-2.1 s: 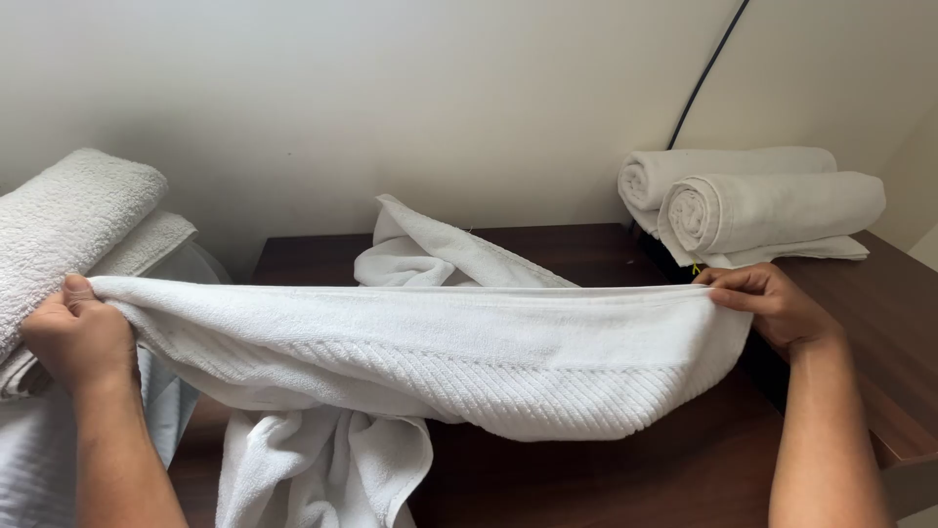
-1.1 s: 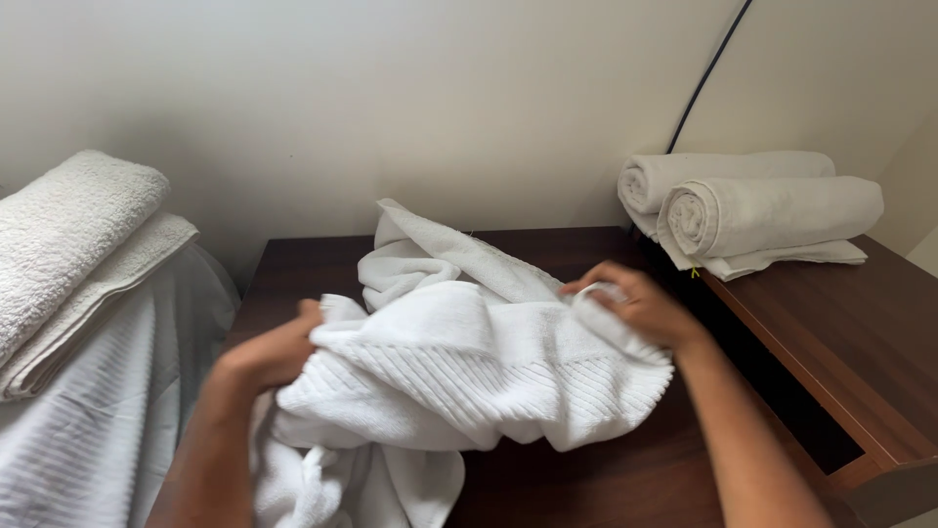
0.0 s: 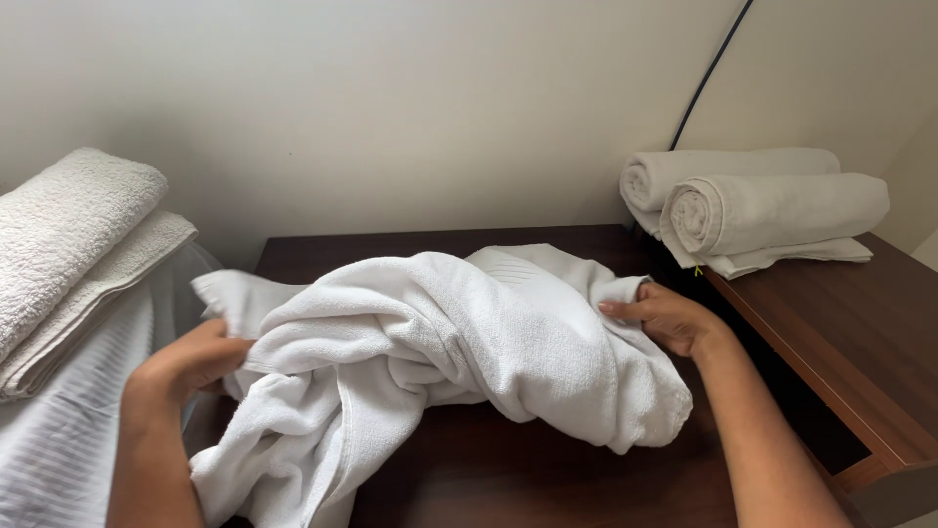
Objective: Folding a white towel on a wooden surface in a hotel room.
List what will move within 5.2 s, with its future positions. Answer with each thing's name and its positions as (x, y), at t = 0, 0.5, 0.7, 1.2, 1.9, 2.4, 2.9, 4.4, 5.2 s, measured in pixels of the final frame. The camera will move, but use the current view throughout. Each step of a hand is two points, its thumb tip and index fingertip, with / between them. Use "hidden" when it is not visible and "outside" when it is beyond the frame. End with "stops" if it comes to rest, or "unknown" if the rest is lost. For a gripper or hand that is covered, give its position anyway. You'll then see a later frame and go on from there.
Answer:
white towel with ribbed border: (447, 345) (538, 439) (495, 426) (483, 424) (489, 416) (441, 369) (462, 372) (457, 393) (454, 388)
left hand: (261, 349)/(251, 338) (363, 368)/(395, 334) (230, 314)/(240, 267) (306, 378)/(316, 363) (283, 367)/(239, 354) (128, 327)/(145, 323) (155, 294)/(166, 283) (231, 298)/(220, 304) (245, 270)/(230, 268)
right hand: (602, 309)/(596, 310) (688, 365)/(681, 365) (684, 250)/(682, 262) (602, 357)/(590, 341) (650, 296)/(656, 301) (781, 216)/(767, 208) (766, 232)/(752, 202) (637, 218)/(646, 220) (600, 230)/(601, 232)

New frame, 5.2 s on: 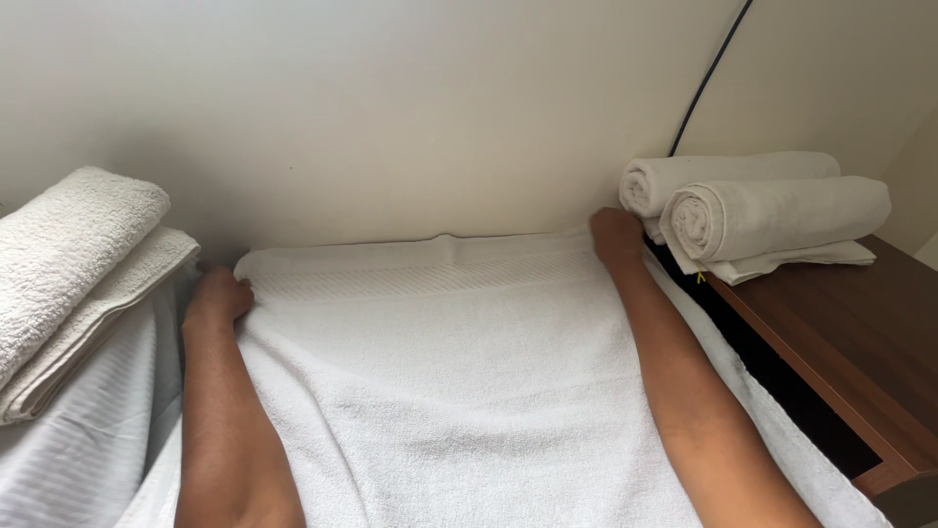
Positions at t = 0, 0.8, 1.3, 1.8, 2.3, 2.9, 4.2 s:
white towel with ribbed border: (462, 396) (473, 384) (475, 395) (485, 402) (491, 404) (492, 408) (482, 409)
left hand: (248, 282)/(232, 280) (242, 351)/(212, 389) (211, 442)/(167, 485) (170, 485)/(136, 500) (191, 457)/(146, 517) (190, 452)/(151, 521) (191, 454)/(145, 512)
right hand: (605, 233)/(607, 234) (626, 282)/(640, 281) (722, 350)/(727, 341) (722, 339)/(746, 343) (773, 433)/(797, 435) (831, 484)/(791, 456) (830, 429)/(858, 440)

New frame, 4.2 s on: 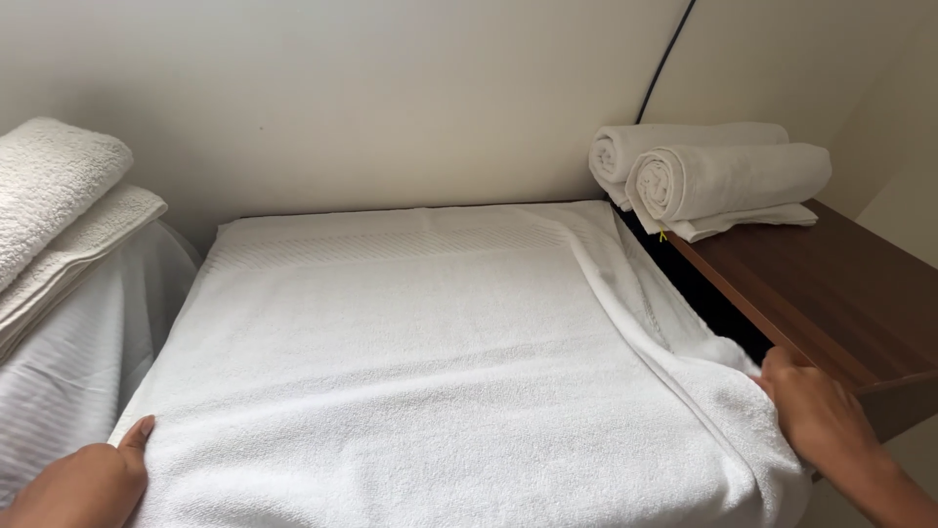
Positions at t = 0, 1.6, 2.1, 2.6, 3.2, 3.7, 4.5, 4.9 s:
white towel with ribbed border: (447, 374) hidden (432, 383) (443, 377) (446, 359) (449, 358) (464, 348) (464, 348)
right hand: (759, 376)/(783, 385) (649, 403)/(677, 406) (589, 309)/(602, 282) (615, 293)/(647, 288) (594, 256)/(612, 246) (617, 237)/(616, 238) (494, 264)/(504, 235) (551, 248)/(569, 226)

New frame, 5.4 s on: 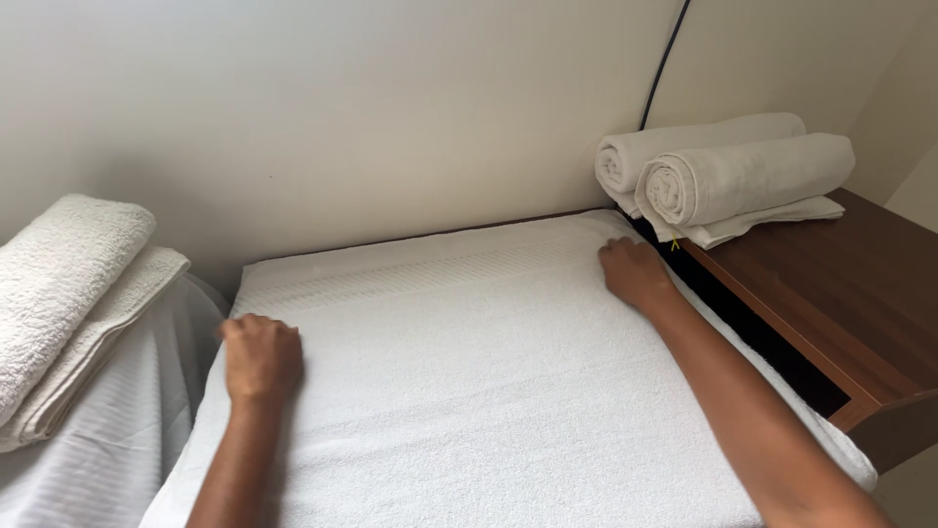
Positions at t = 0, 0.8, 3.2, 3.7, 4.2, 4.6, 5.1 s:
white towel with ribbed border: (484, 381) (484, 381) hidden (476, 398) (477, 405) (490, 416) (501, 407)
left hand: (289, 341)/(261, 338) (261, 428)/(254, 389) unknown
right hand: (612, 263)/(617, 260) (647, 338)/(647, 304) (532, 471)/(547, 470) unknown

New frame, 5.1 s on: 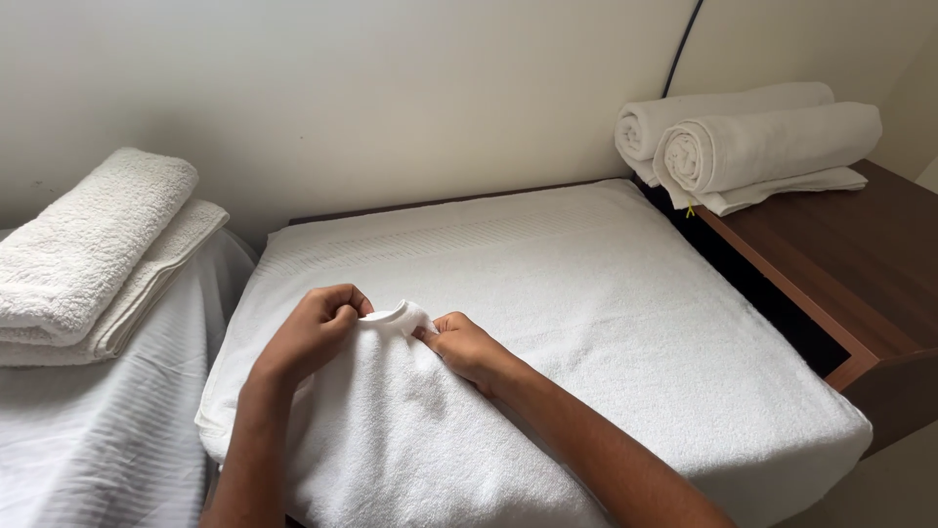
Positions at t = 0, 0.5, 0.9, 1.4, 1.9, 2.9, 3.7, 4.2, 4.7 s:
white towel with ribbed border: (520, 355) (522, 358) (524, 360) (525, 349) (502, 365) (496, 352) (510, 346) (471, 340) (451, 330)
left hand: (355, 317)/(370, 321) (390, 324)/(384, 336) (389, 330)/(389, 321) (354, 308)/(361, 310) (294, 296)/(300, 302) (243, 295)/(249, 300) (196, 296)/(221, 312) unknown
right hand: (412, 331)/(413, 360) (411, 333)/(419, 367) (398, 383)/(399, 361) (413, 403)/(449, 386) (532, 458)/(564, 452) (633, 366)/(656, 385) (737, 265)/(746, 278) (786, 301)/(776, 281) (731, 209)/(735, 197)

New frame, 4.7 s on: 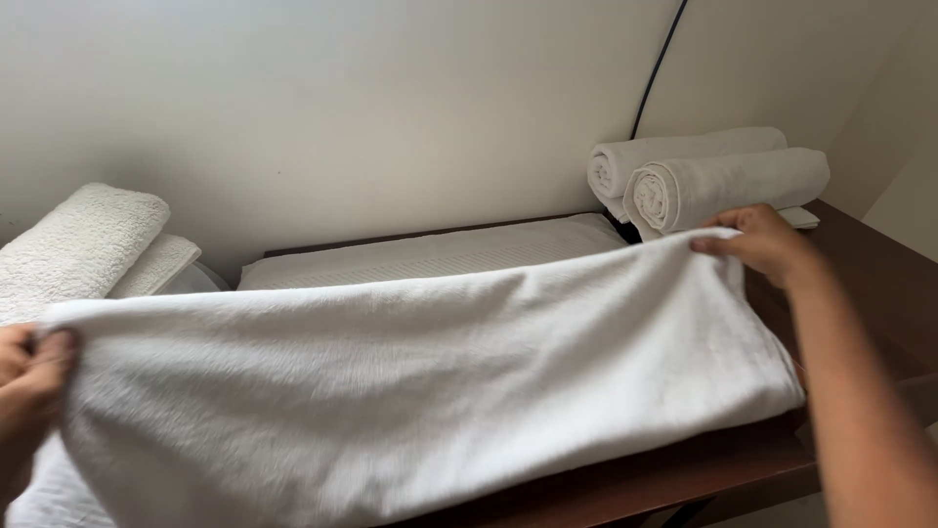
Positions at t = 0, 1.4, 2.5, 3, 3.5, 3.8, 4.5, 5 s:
white towel with ribbed border: (425, 367) (444, 380) (444, 383) (450, 384) (442, 380) (432, 366) (450, 368) (436, 376)
right hand: (692, 248)/(695, 236) (649, 285)/(664, 274) (651, 295)/(664, 294) (657, 281)/(661, 284) (656, 282)/(662, 278) (667, 234)/(673, 228) (692, 312)/(688, 303) (684, 325)/(682, 308)

